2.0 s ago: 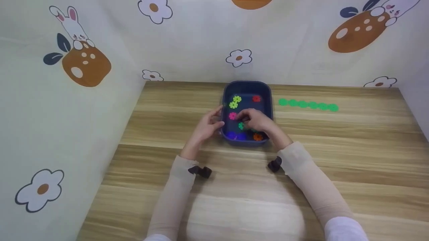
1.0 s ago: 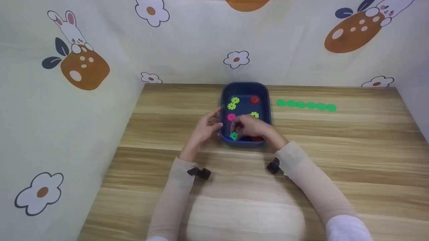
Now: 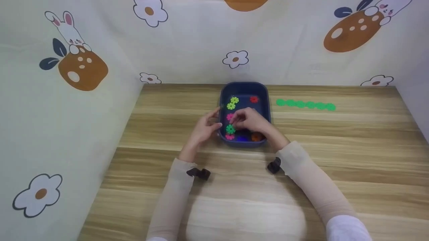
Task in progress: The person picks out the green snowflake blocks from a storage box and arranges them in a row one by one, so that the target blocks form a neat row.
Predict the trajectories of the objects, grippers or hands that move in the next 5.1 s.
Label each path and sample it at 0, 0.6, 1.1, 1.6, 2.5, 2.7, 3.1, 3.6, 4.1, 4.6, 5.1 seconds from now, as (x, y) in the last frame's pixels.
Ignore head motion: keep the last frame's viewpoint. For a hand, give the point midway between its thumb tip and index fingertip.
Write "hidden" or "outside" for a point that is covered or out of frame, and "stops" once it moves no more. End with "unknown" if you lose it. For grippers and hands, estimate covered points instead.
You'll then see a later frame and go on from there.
green snowflake block: (230, 129) (238, 114) (270, 97) (313, 91) (343, 103) (343, 104) (341, 107) stops
right hand: (230, 127) (239, 113) (272, 97) (315, 91) (344, 103) (344, 106) (343, 108) (345, 106) (341, 100) (326, 99) (306, 100)

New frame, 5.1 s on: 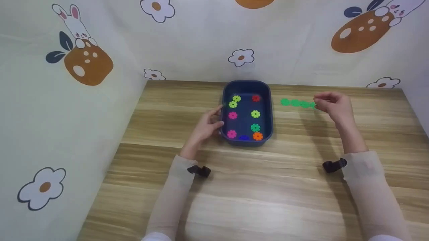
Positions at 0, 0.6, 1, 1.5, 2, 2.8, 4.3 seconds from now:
green snowflake block: (255, 127) (255, 127) (255, 127) (255, 127) (248, 129) (236, 131) (233, 124)
right hand: (312, 100) (284, 105) (267, 109) (243, 118) (240, 126) (234, 134) (232, 122)

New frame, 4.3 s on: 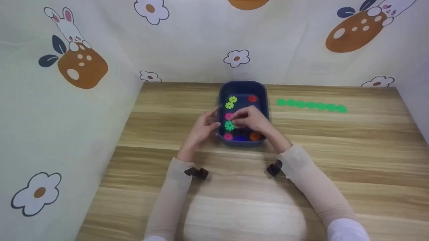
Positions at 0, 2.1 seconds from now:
green snowflake block: (229, 125) (350, 100)
right hand: (228, 123) (350, 100)

